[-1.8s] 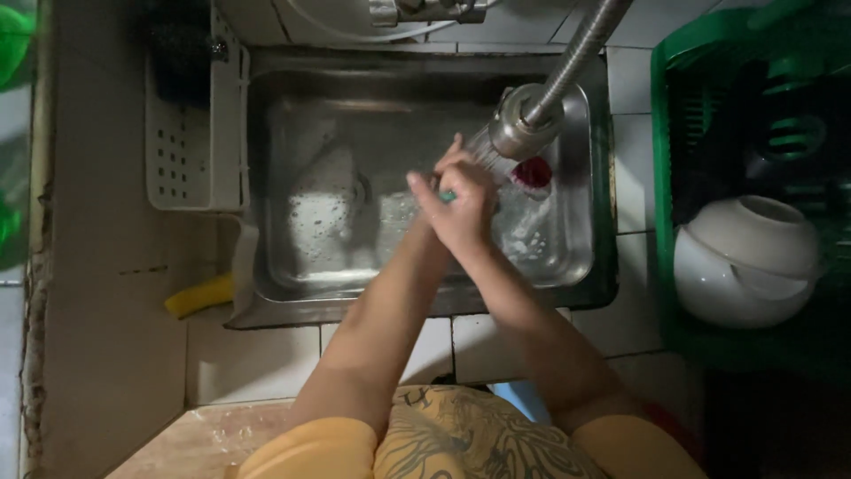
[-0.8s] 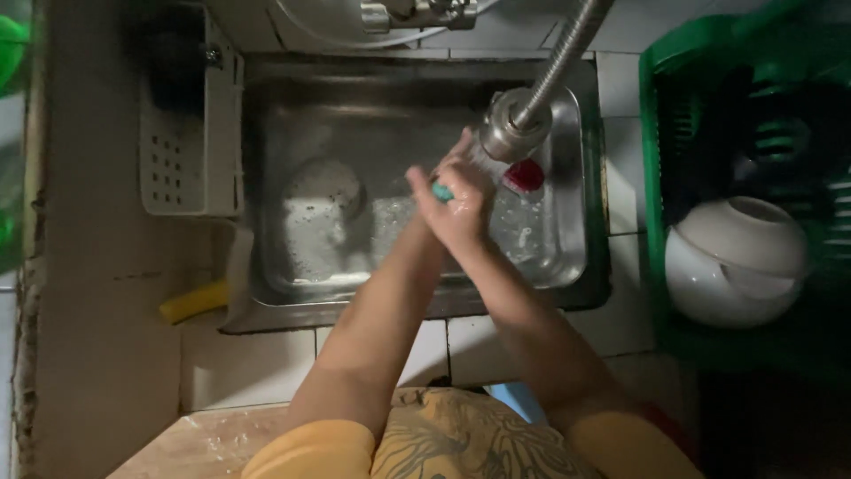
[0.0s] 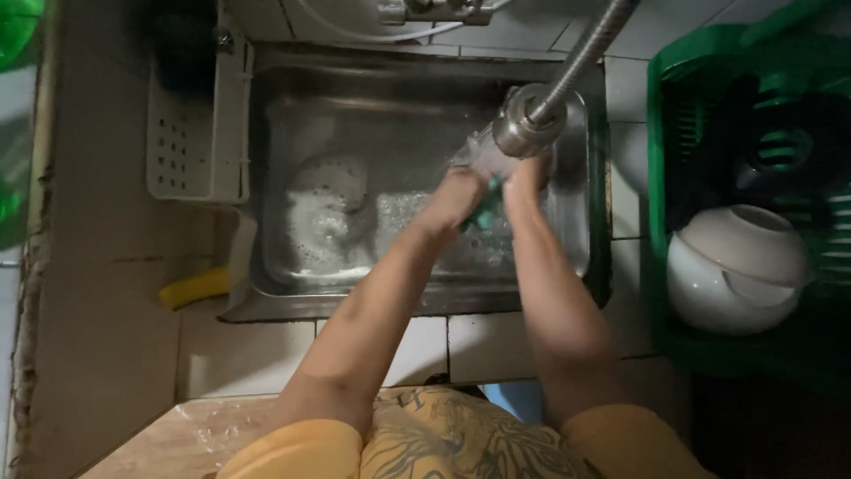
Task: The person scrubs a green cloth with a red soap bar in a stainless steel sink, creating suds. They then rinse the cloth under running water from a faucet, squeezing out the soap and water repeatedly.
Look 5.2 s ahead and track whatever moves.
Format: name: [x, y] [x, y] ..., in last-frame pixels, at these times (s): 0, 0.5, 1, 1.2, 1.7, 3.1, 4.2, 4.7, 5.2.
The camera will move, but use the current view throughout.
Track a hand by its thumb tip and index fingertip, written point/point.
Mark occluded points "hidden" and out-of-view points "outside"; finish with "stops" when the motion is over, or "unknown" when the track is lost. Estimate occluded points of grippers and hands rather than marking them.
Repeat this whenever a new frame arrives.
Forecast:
green cloth: [487, 204] [486, 185] [468, 193] [470, 181] [470, 177] [472, 158] [452, 178] [464, 166] [459, 176]
left hand: [491, 192]/[482, 190] [482, 172]/[481, 152] [416, 146]/[438, 158] [472, 206]/[490, 141] [453, 136]/[468, 157] [492, 173]/[478, 136] [441, 159]/[431, 147] [484, 163]/[487, 151] [424, 169]/[452, 145]
right hand: [505, 126]/[503, 132] [493, 185]/[500, 155] [457, 156]/[474, 186] [447, 153]/[451, 169] [478, 136]/[496, 132] [504, 171]/[492, 174] [479, 167]/[482, 164] [460, 145]/[471, 177] [457, 145]/[471, 164]

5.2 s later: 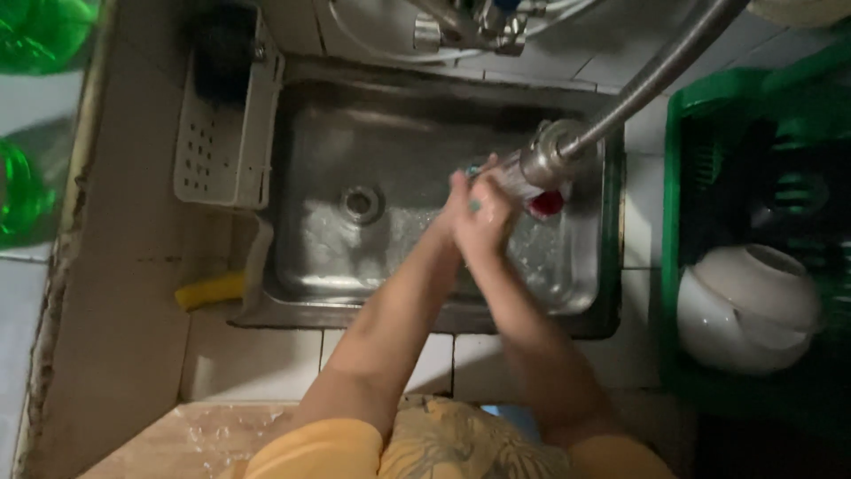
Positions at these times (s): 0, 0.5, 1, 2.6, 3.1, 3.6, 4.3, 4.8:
green cloth: [475, 197] [497, 209] [509, 213] [475, 201] [486, 192] [502, 211] [507, 202] [474, 196]
left hand: [440, 188]/[470, 167] [501, 185]/[477, 184] [480, 208]/[448, 193] [481, 187]/[496, 174] [493, 135]/[477, 168] [506, 197]/[492, 210] [516, 181]/[507, 174] [478, 160]/[486, 190]
right hand: [476, 168]/[489, 186] [511, 178]/[520, 174] [546, 187]/[554, 178] [460, 170]/[475, 188] [496, 153]/[515, 147] [530, 161]/[538, 158] [492, 197]/[505, 181] [457, 189]/[482, 172]

